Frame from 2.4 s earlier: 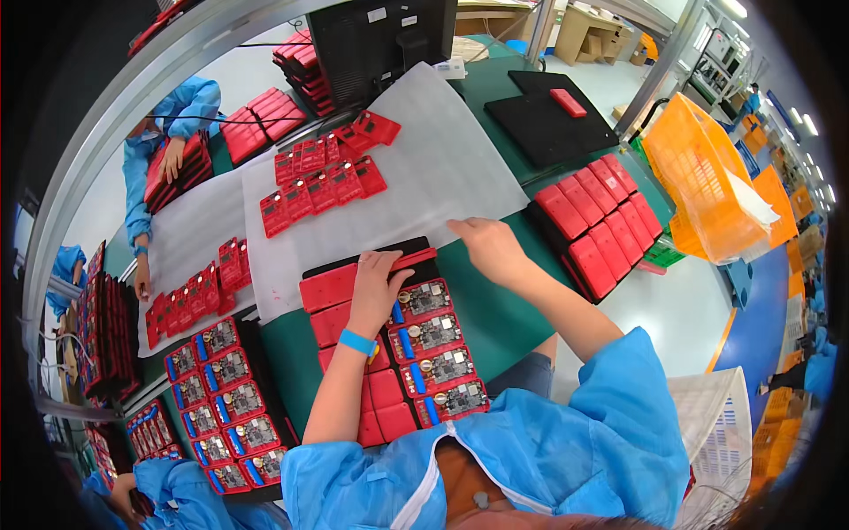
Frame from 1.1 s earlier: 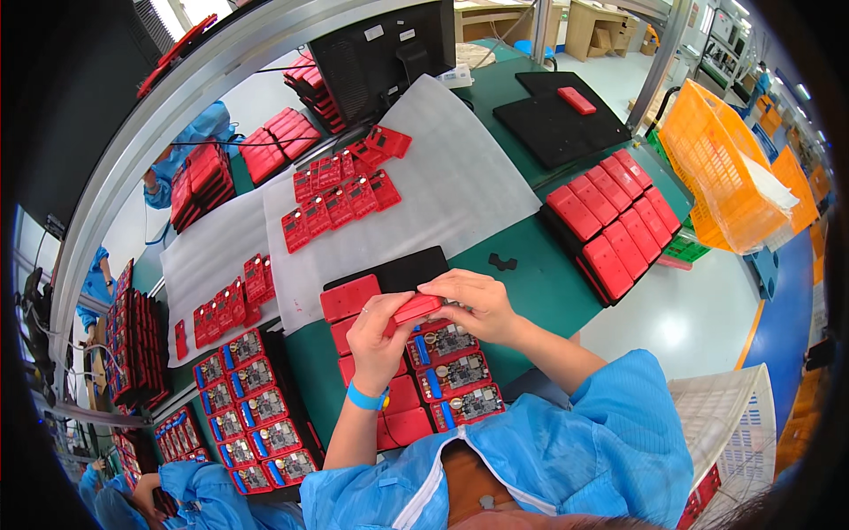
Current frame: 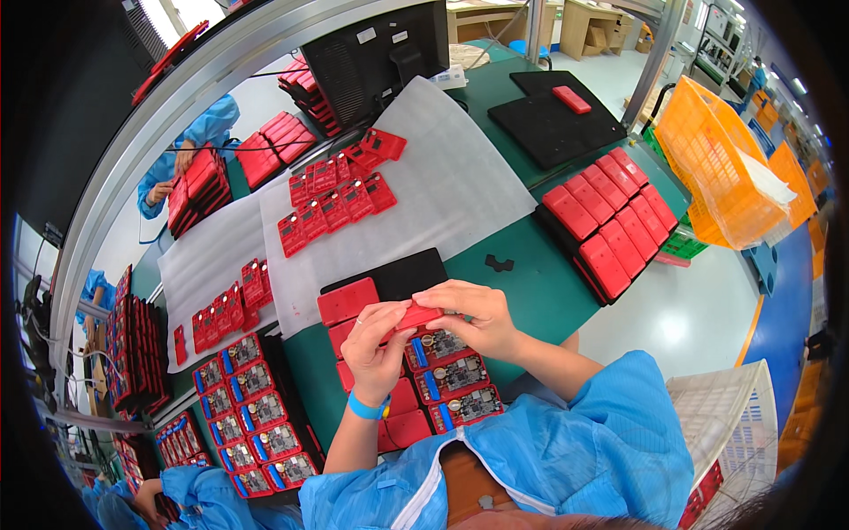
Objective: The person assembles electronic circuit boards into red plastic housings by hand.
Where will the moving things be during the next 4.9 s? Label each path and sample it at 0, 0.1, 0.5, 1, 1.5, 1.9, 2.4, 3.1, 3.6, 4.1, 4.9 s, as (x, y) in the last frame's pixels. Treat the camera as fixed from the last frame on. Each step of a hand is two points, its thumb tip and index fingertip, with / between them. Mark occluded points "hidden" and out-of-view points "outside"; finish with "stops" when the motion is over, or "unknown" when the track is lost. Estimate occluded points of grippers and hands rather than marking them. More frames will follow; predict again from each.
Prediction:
red assembled device: (418, 315) (420, 315) (420, 313) (429, 285) (433, 301) (433, 302) (419, 300) (418, 304) (423, 298) (443, 341) (457, 339)
left hand: (411, 329)/(405, 310) (409, 330)/(403, 311) (411, 329)/(401, 307) (432, 319)/(394, 272) (430, 338)/(395, 274) (422, 332)/(392, 273) (411, 313)/(401, 287) (410, 314)/(404, 292) (428, 318)/(410, 285) (431, 331)/(443, 302) (456, 358)/(448, 336)
right hand: (430, 324)/(421, 301) (430, 326)/(422, 299) (427, 323)/(425, 296) (423, 323)/(424, 297) (443, 333)/(431, 271) (441, 334)/(426, 280) (427, 320)/(420, 291) (426, 321)/(418, 292) (432, 318)/(427, 292) (442, 352)/(423, 310) (456, 356)/(447, 333)

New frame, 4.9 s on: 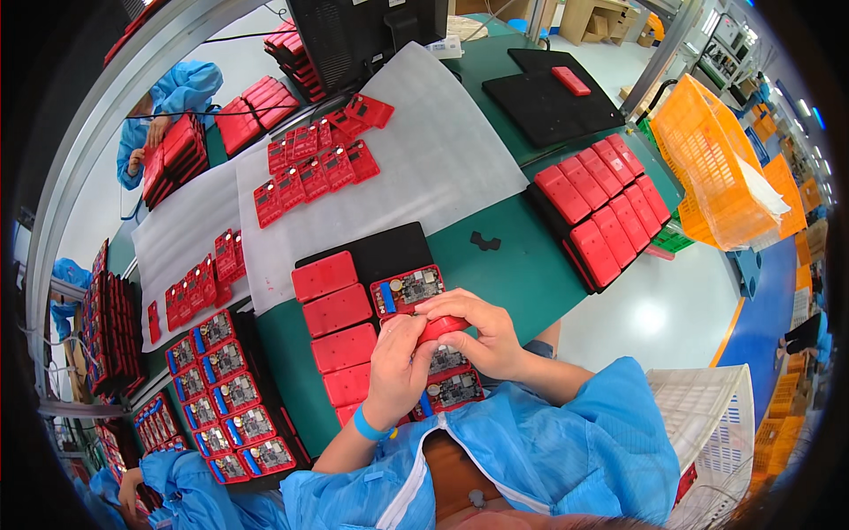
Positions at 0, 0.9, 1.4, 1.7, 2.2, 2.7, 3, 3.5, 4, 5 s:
red assembled device: (442, 327) (407, 289) (389, 238) (389, 254) stops
red plastic back cover: (362, 160) (362, 160) (362, 160) (362, 160) (354, 162) (386, 190) (383, 293) (413, 309) (470, 288) (399, 290)
left hand: (437, 342)/(428, 318) (380, 288)/(383, 274) (354, 263)/(353, 249) (297, 302)/(296, 285) (307, 335)/(306, 320) (322, 319)/(322, 303) (362, 305)/(367, 282) (379, 326)/(383, 308) (442, 355)/(454, 340) (361, 327)/(361, 310)
right hand: (437, 342)/(428, 315) (425, 326)/(444, 246) (420, 260)/(406, 215) (431, 260)/(401, 224) (360, 188)/(373, 148) (424, 211)/(414, 154) (442, 309)/(418, 232) (437, 340)/(428, 260) (475, 320)/(461, 265) (433, 308)/(415, 281)

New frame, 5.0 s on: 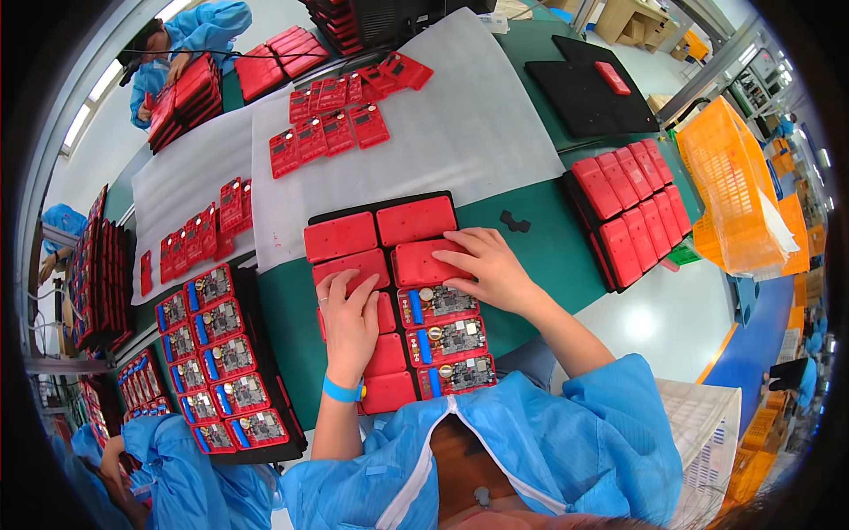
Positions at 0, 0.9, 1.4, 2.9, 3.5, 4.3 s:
red plastic back cover: (432, 261) (424, 266) (431, 263) (435, 244) (427, 263) (452, 248)
left hand: (373, 296)/(375, 278) (383, 290)/(396, 266) (406, 282)/(395, 255) (400, 263)/(391, 228) (386, 260)/(395, 249) (440, 263)/(437, 244)
right hand: (451, 284)/(438, 253) (450, 284)/(429, 261) (453, 270)/(466, 239) (454, 249)/(454, 230) (454, 269)/(451, 248) (450, 258)/(447, 237)

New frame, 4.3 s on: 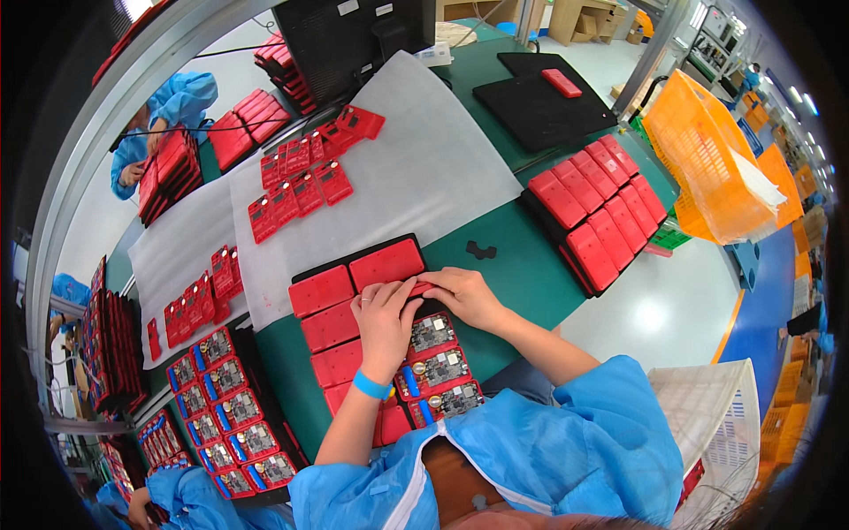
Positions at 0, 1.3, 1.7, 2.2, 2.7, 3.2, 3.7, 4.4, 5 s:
red plastic back cover: (419, 286) (421, 289) (415, 292) (410, 294) (403, 293) (419, 287) (419, 295) (402, 301) (402, 301)
red plastic back cover: (333, 183) (333, 183) (333, 183) (333, 183) (333, 183) (333, 183) (333, 183) (396, 255) (427, 333)
small black pry tool: (480, 250) (427, 282) (421, 284) hidden hidden hidden hidden hidden (488, 246)
left hand: (418, 300)/(413, 283) (420, 296)/(415, 282) (419, 296)/(414, 284) (418, 297)/(412, 285) (414, 296)/(396, 274) (418, 300)/(410, 289) (419, 320)/(430, 297) (362, 305)/(346, 280) (396, 351)/(401, 333)
right hand: (428, 293)/(422, 274) (438, 288)/(438, 278) (440, 299)/(439, 289) (433, 297)/(423, 285) (421, 299)/(415, 290) (481, 254)/(471, 238) (381, 193)/(381, 181) (418, 239)/(410, 239) (490, 365)/(447, 296)

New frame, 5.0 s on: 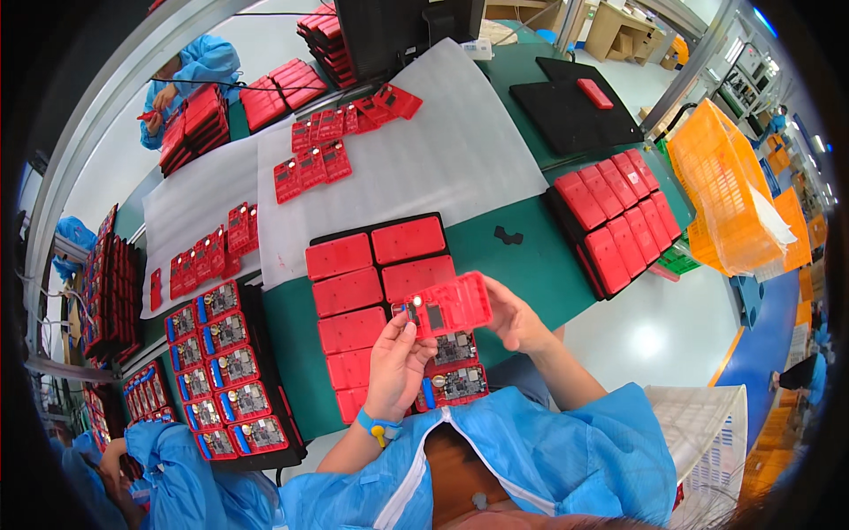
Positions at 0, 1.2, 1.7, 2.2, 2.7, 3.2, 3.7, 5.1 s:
red plastic back cover: (443, 306) (450, 299) (450, 298) (446, 301) (429, 315) (426, 315) (426, 315) (434, 313)
left hand: (405, 326)/(413, 309) (380, 354)/(380, 344) (390, 351)/(398, 328) (405, 347)/(399, 326) (391, 342)/(394, 325) (379, 332)/(382, 316) (383, 330)/(388, 313) (412, 337)/(405, 310)
right hand: (500, 348)/(464, 277) (471, 329)/(465, 283) (473, 328)/(466, 287) (470, 329)/(462, 291) (459, 340)/(440, 313) (455, 338)/(433, 316) (456, 336)/(434, 314) (462, 322)/(459, 299)

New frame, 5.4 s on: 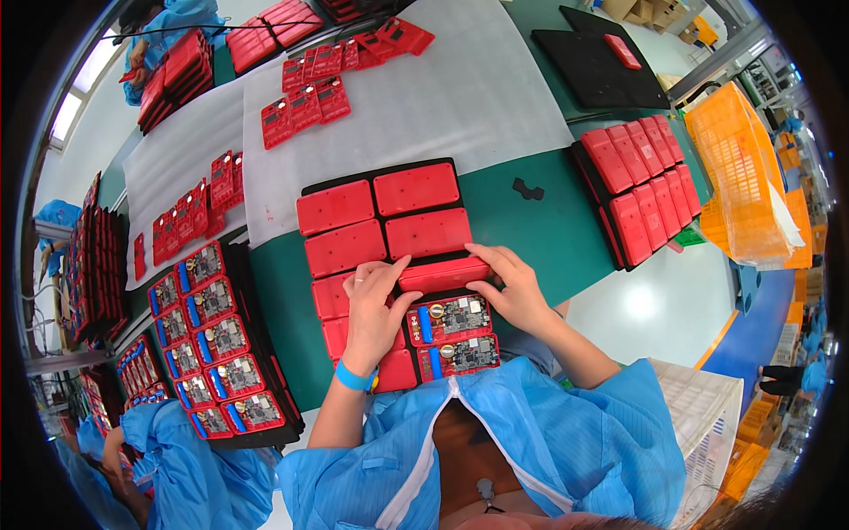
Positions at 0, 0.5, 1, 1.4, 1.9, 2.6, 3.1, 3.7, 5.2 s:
red plastic back cover: (444, 274) (442, 269) (446, 274) (447, 277) (509, 206) (541, 217) stops
red housing with circuit board: (446, 289) (445, 289) (447, 294) (447, 298) (444, 271) (441, 275) (446, 243) (466, 247) (457, 249)
left hand: (417, 296)/(408, 258) (420, 305)/(405, 248) (420, 306)/(409, 251) (421, 307)/(410, 254) (418, 306)/(405, 251) (427, 312)/(406, 259) (438, 290)/(391, 237) (403, 282)/(398, 238) (400, 277)/(403, 247)
right hand: (472, 289)/(468, 252) (473, 286)/(458, 238) (473, 291)/(463, 244) (475, 298)/(463, 249) (512, 246)/(527, 204) (484, 294)/(499, 217) (432, 273)/(428, 232) (436, 279)/(441, 243) (438, 271)/(436, 247)

